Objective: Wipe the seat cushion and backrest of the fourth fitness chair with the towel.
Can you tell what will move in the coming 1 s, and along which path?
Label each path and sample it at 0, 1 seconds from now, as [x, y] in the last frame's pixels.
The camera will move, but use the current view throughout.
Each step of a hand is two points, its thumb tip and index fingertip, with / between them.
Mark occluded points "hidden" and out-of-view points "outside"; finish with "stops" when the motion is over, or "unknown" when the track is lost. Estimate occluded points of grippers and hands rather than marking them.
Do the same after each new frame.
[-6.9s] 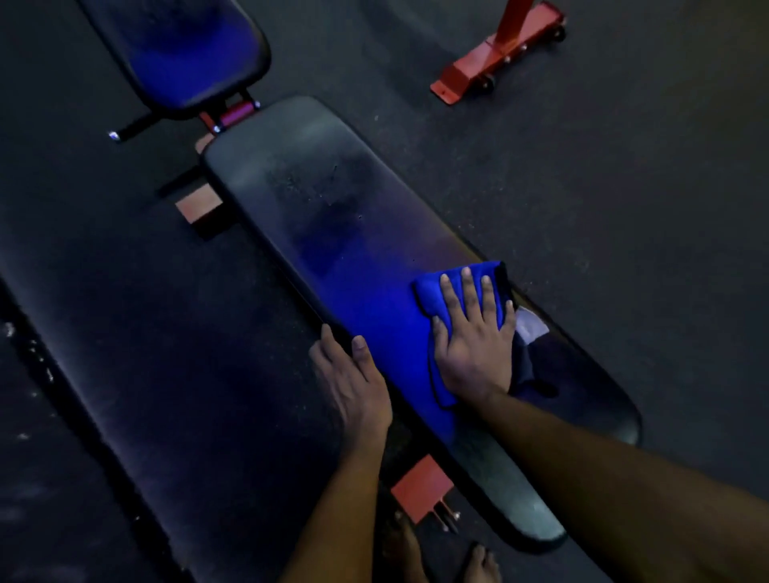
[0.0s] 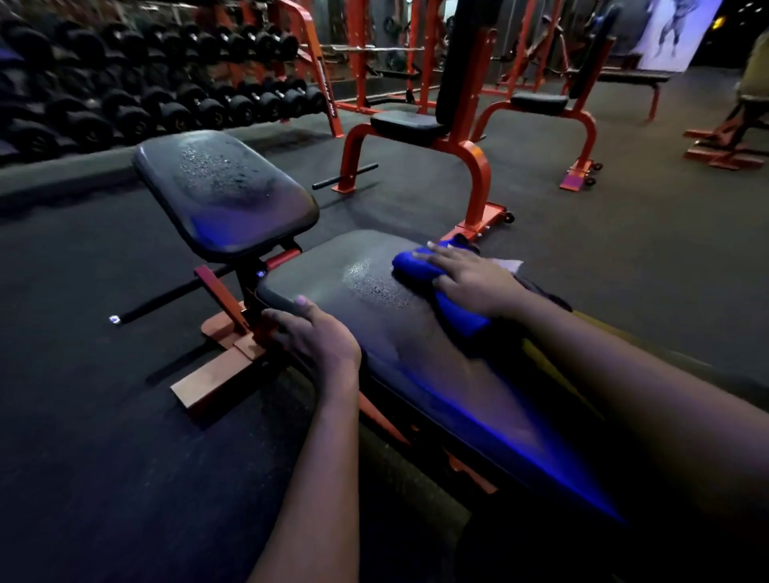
right hand: [440, 276]/[421, 249] [434, 286]/[405, 265]

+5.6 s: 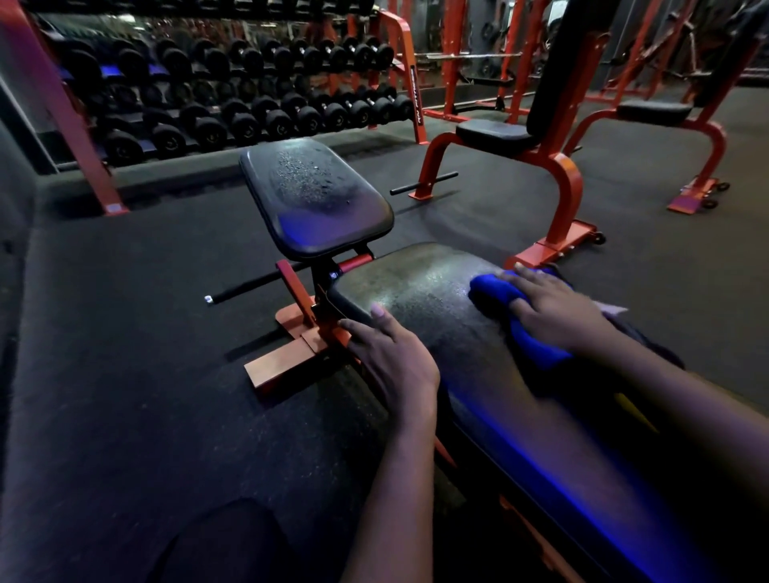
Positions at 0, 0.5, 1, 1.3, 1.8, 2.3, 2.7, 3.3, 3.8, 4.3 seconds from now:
blue towel: [535, 319] [493, 306] [461, 335] [526, 358] [569, 287] [537, 369] [524, 375] [446, 321] [400, 280] [425, 259]
right hand: [513, 298]/[498, 269] [483, 289]/[457, 267] [439, 321]/[404, 297] [504, 325]/[485, 306] [628, 182]/[577, 210] [534, 313]/[557, 292] [451, 403]/[436, 344] [376, 329]/[367, 291] [339, 282]/[340, 262] [375, 257]/[379, 247]

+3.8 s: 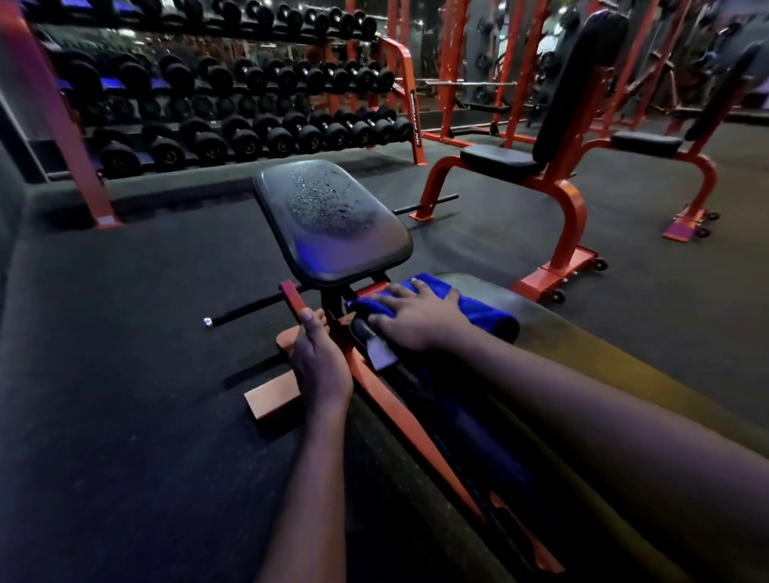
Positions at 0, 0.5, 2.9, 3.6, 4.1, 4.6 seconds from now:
blue towel: [433, 315] [455, 291] [578, 364] [705, 479] [745, 482] outside
left hand: [296, 306]/[324, 310] [337, 308]/[345, 309] [391, 304]/[411, 297] [550, 328]/[542, 342] [604, 367]/[591, 369] [677, 407]/[669, 435]
right hand: [367, 317]/[365, 293] [403, 288]/[403, 277] [521, 329]/[534, 306] [621, 420]/[640, 379] [664, 416]/[673, 379] [688, 502]/[741, 465]

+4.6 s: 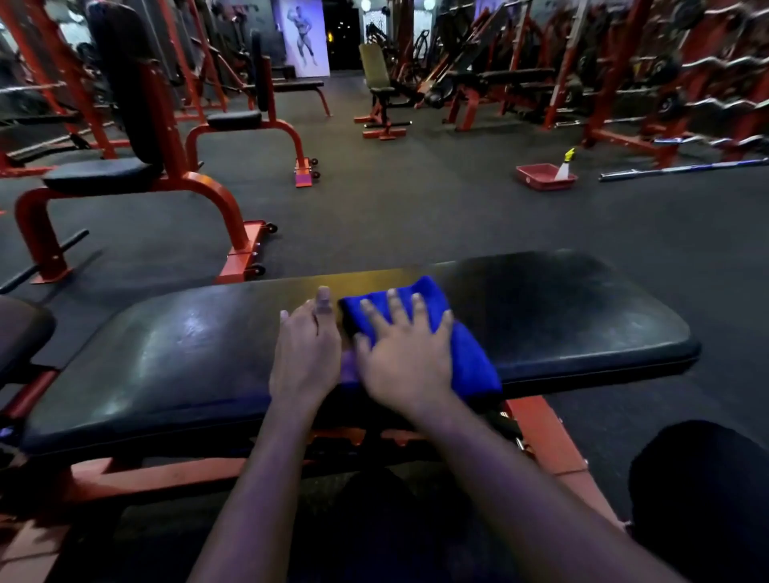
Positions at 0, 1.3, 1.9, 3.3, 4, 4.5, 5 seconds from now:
blue towel: [418, 343] [557, 267] [653, 357] [637, 305] [617, 291] [572, 270] [553, 268]
left hand: [319, 288]/[337, 307] [430, 311]/[411, 296] [492, 258]/[464, 261] [496, 254]/[473, 261] [497, 254]/[473, 257] [497, 251]/[471, 261] [481, 249]/[466, 261]
right hand: [361, 332]/[369, 296] [510, 262]/[512, 246] [664, 322]/[706, 326] [615, 265]/[608, 283] [602, 263]/[602, 275] [527, 241]/[529, 254] [517, 243]/[521, 256]

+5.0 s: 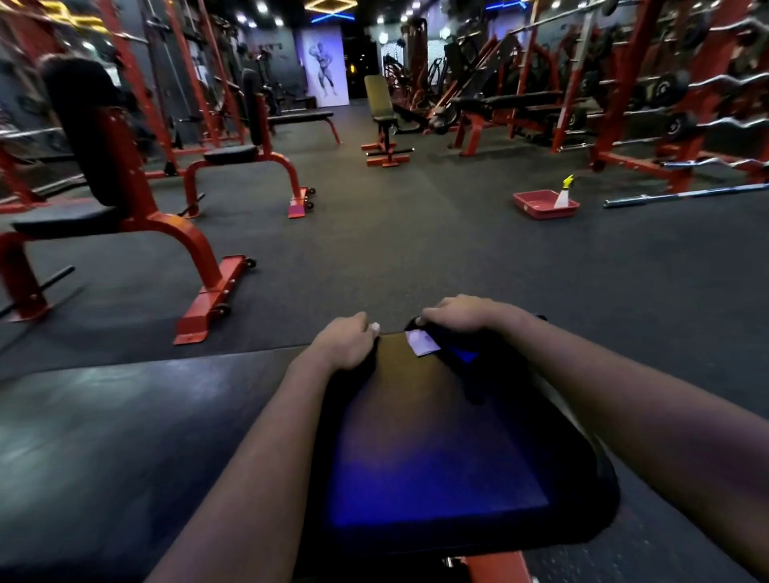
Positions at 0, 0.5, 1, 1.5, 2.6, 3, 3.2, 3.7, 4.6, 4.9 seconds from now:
blue towel: [469, 345] [432, 348] [382, 349] [297, 358] [186, 372] [136, 376] [122, 381] [72, 390] [2, 400] outside
left hand: [374, 325]/[361, 337] [290, 336]/[283, 350] [140, 409]/[143, 420] outside outside outside outside outside outside outside
right hand: [421, 317]/[436, 327] [385, 322]/[398, 336] [331, 324]/[345, 331] [242, 337]/[266, 336] [120, 358]/[148, 356] [64, 362]/[98, 361] [63, 365]/[96, 366] [16, 379]/[49, 366] outside outside

